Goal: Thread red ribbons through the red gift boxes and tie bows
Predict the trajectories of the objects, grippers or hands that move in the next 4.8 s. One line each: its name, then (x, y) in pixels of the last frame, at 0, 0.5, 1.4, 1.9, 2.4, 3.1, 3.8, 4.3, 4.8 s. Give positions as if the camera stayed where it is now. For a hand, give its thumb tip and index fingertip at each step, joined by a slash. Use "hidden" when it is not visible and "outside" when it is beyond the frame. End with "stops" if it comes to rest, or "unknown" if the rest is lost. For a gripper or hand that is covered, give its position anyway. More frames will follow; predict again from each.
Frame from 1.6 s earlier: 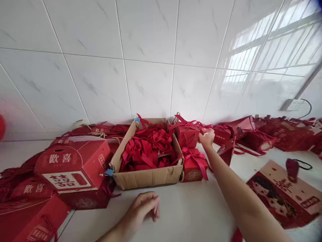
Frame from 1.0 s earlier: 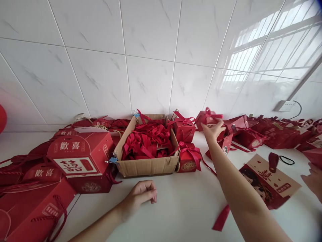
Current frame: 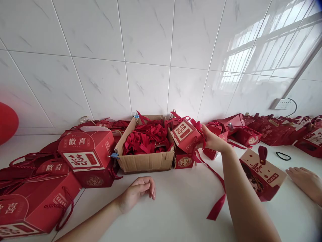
red gift box with ribbon bow: (215, 129) (215, 129) (215, 129) (215, 129) (215, 129) (215, 129) (212, 128) (211, 127) (213, 117)
red tapered gift box with couple picture: (211, 153) (211, 153) (211, 153) (224, 143) (225, 144) (227, 145) (241, 146) (241, 144) (242, 147)
left hand: (151, 185)/(150, 194) (153, 186)/(155, 194) (153, 177)/(156, 190) (150, 173)/(158, 181) (146, 169)/(155, 176) (148, 167)/(154, 171) unknown

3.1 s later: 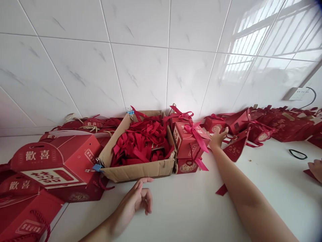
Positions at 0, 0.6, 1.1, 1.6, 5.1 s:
red gift box with ribbon bow: (215, 124) (217, 124) (217, 123) (220, 111) hidden
red tapered gift box with couple picture: (238, 146) (251, 145) (252, 142) (250, 147) (250, 147)
right hand: (209, 130)/(215, 127) (218, 128)/(226, 127) (218, 124)/(223, 123) (218, 114)/(225, 113) unknown

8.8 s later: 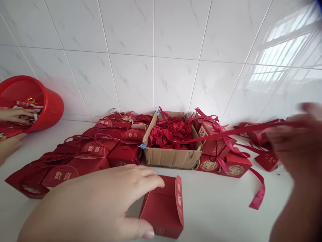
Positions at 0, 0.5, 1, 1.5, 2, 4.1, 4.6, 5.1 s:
red gift box with rounded flaps: (163, 206) (162, 209) (162, 209) (164, 209) (164, 209) (159, 212) (160, 200) (160, 199)
red satin ribbon: hidden hidden (256, 196) (211, 219) (215, 219) hidden (183, 197) (181, 195)
left hand: (149, 234)/(164, 191) outside/(160, 200) outside/(164, 197) outside/(173, 197) outside/(174, 199) (147, 196)/(133, 203) (144, 168)/(134, 176) (143, 167)/(134, 173)

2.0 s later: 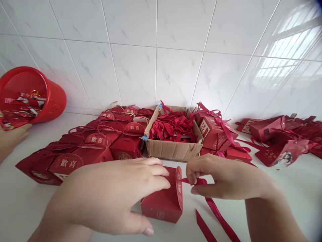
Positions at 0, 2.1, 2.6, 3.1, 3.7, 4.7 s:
red gift box with rounded flaps: (164, 195) (159, 197) (160, 187) (160, 187) (159, 188) (163, 187)
red satin ribbon: (212, 205) hidden (183, 184) (181, 183) (181, 189) (180, 182)
left hand: (150, 231)/(173, 186) (148, 183)/(134, 188) (146, 157)/(135, 164) (144, 157)/(135, 162) (150, 161)/(136, 169) (159, 137)/(147, 143)

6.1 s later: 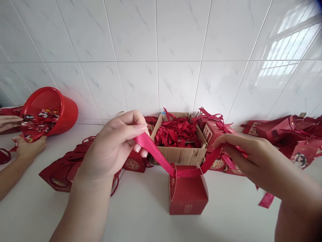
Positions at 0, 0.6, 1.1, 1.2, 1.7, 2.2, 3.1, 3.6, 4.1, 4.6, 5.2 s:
red gift box with rounded flaps: (188, 191) (183, 200) (185, 202) (185, 202) (185, 202) (185, 202) (185, 202) (185, 202) (185, 202) (185, 202) (194, 202)
red satin ribbon: (187, 173) (182, 180) (184, 180) (184, 180) (182, 181) (184, 181) (192, 186) (196, 168) (191, 185) (187, 188) (196, 181)
left hand: (147, 127)/(137, 140) (157, 124)/(154, 137) (158, 121)/(154, 134) (158, 120)/(154, 133) (163, 131)/(166, 126) (171, 132)/(165, 128) (175, 126)/(206, 113) (200, 143)/(248, 112) (195, 125)/(197, 124) (177, 116)/(172, 117) (175, 115)/(172, 114)
right hand: (225, 148)/(216, 150) (228, 138)/(220, 134) (232, 124)/(248, 125) (234, 123)/(250, 126) (229, 124)/(231, 117) (234, 126)/(231, 115) (223, 134)/(221, 126) (193, 152)/(187, 153) (202, 144)/(198, 143) (222, 136)/(225, 127) (254, 121)/(262, 113)

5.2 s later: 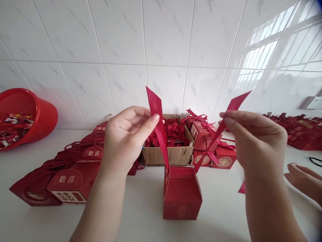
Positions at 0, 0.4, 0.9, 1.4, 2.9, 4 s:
red gift box with rounded flaps: (182, 194) (180, 186) stops
left hand: (162, 117)/(159, 116) (161, 116)/(160, 116) (167, 115)/(162, 118) (164, 114)/(159, 120) (168, 114)/(165, 116) (189, 136)/(186, 139)
right hand: (225, 120)/(230, 114) (221, 119)/(224, 114) (217, 120)/(226, 121) (218, 120)/(229, 125) (220, 120)/(229, 119) (192, 138)/(187, 132)

